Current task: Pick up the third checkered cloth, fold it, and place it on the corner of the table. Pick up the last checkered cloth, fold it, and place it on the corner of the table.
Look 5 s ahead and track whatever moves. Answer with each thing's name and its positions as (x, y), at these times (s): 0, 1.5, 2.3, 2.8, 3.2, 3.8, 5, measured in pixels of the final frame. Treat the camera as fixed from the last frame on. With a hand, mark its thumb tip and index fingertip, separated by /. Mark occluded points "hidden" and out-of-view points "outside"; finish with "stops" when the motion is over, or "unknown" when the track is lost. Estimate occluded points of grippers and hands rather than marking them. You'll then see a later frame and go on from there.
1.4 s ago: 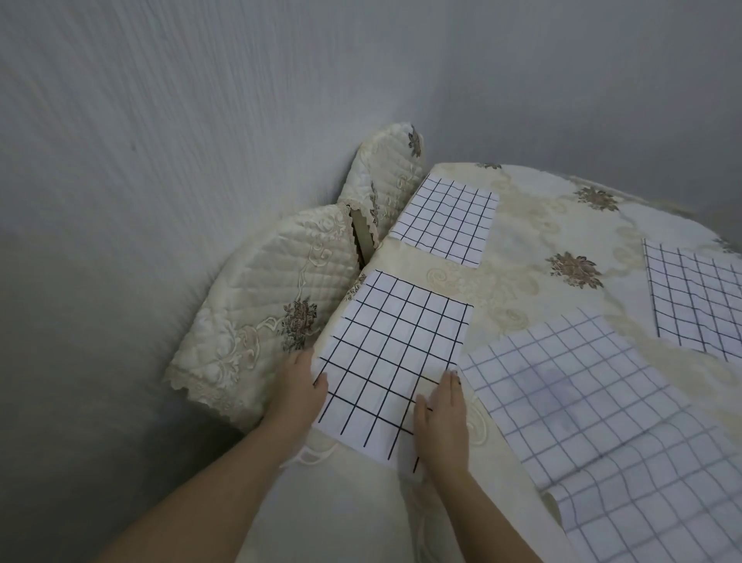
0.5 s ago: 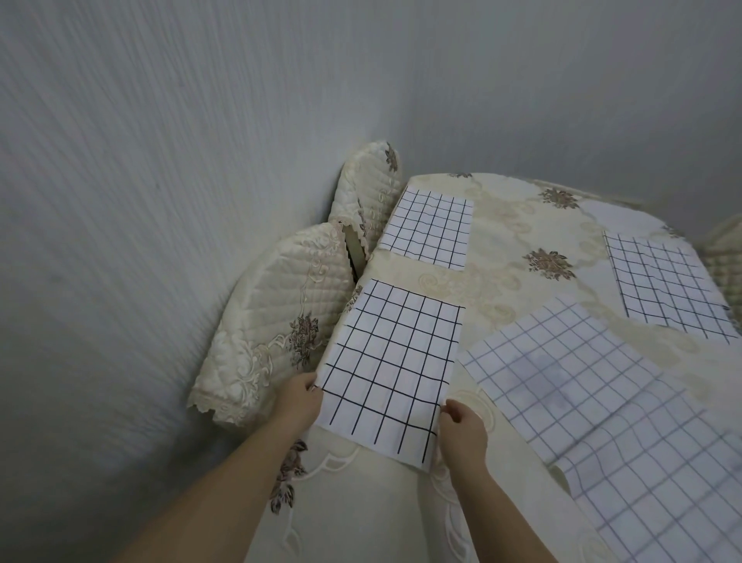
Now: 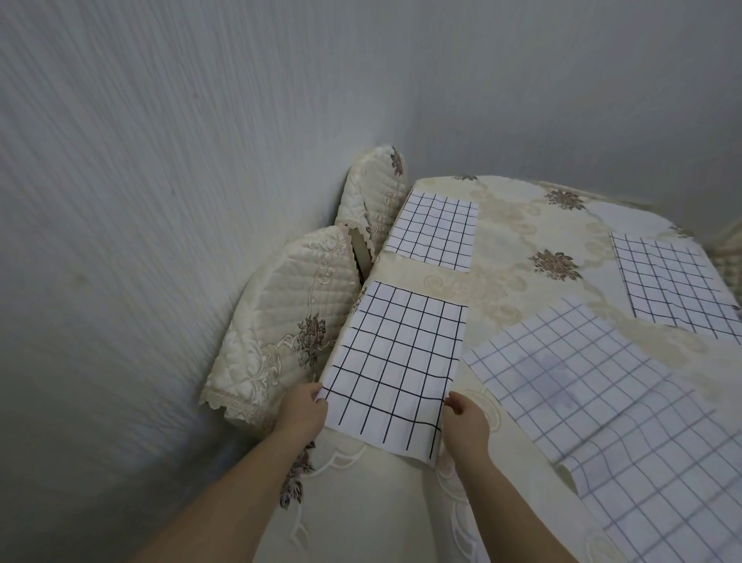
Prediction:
left hand: (319, 403)/(324, 389) outside outside outside outside outside outside
right hand: (452, 417)/(444, 410) outside outside outside outside outside outside

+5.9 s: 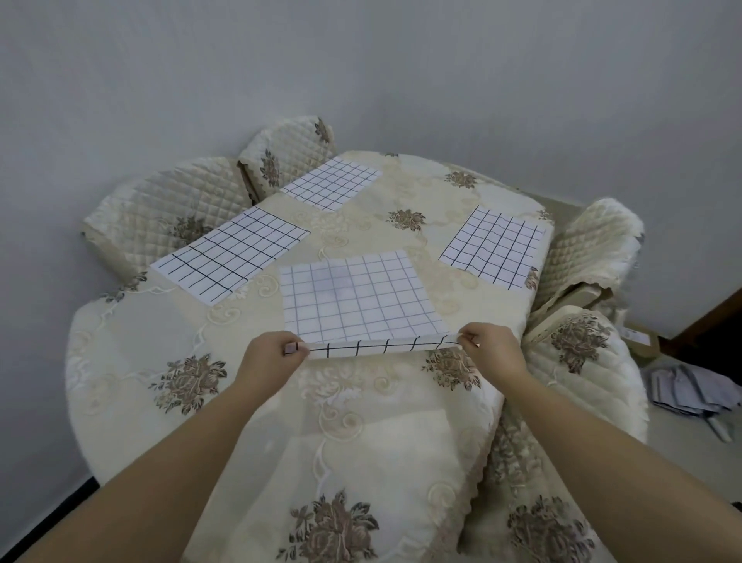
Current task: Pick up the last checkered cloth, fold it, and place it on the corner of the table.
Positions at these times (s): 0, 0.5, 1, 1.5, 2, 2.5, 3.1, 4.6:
white checkered cloth: (357, 304) (370, 313) (382, 333) (374, 342) (364, 341) (362, 350) (361, 347) (360, 342)
left hand: (304, 348)/(303, 357) (293, 321)/(296, 322) (294, 323)/(298, 318) (289, 321)/(292, 319) (286, 304)/(288, 309) (292, 307)/(292, 308) (339, 320)/(336, 316) (348, 380)/(330, 358)
right hand: (461, 335)/(458, 339) (478, 302)/(482, 309) (482, 303)/(480, 309) (463, 298)/(463, 307) (429, 280)/(431, 290) (417, 285)/(416, 288) (353, 318)/(354, 314) (380, 366)/(392, 342)

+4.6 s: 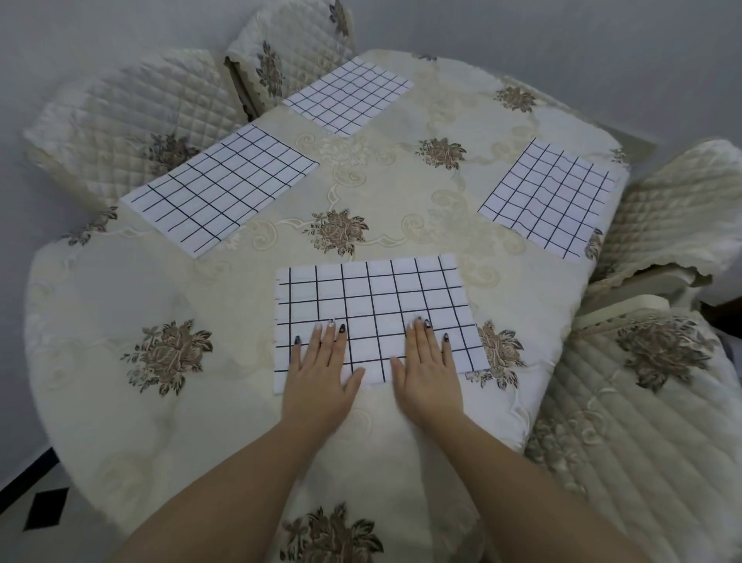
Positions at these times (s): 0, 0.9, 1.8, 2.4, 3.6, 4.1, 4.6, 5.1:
white checkered cloth: (373, 318) (373, 318) (381, 323) (414, 323) (450, 362) (452, 363) (457, 369) (451, 368)
left hand: (357, 367)/(336, 335) (253, 329)/(264, 331) (289, 330)/(289, 333) (322, 365)/(323, 364) (398, 439)/(392, 441) (402, 443)/(397, 447) (359, 386)/(367, 402) (398, 323)/(386, 303)
right hand: (396, 355)/(414, 322) (493, 303)/(487, 296) (463, 299)/(470, 301) (493, 278)/(496, 278) (497, 288)/(500, 289) (500, 289)/(503, 289) (527, 289)/(522, 295) (509, 362)/(534, 349)

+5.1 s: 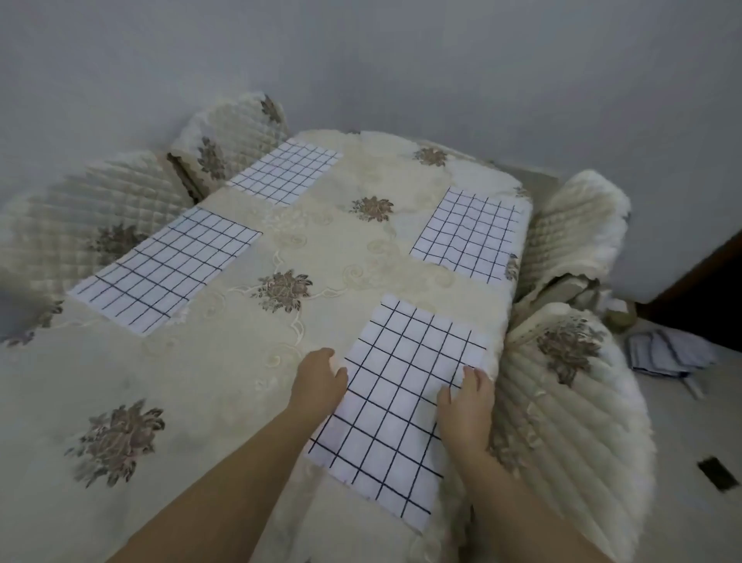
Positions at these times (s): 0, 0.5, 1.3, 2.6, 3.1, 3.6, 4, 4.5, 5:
left hand: (342, 366)/(330, 350) (342, 355)/(344, 357) (344, 355)/(342, 354) (351, 359)/(346, 355) (387, 323)/(388, 330) (428, 351)/(437, 327) (408, 332)/(401, 305) (378, 366)/(379, 342) (365, 432)/(352, 395)
right hand: (448, 384)/(468, 367) (466, 429)/(466, 428) (453, 421)/(451, 422) (452, 423)/(454, 424) (458, 361)/(454, 354) (436, 341)/(446, 324) (439, 343)/(472, 328) (413, 374)/(439, 355) (389, 438)/(424, 420)

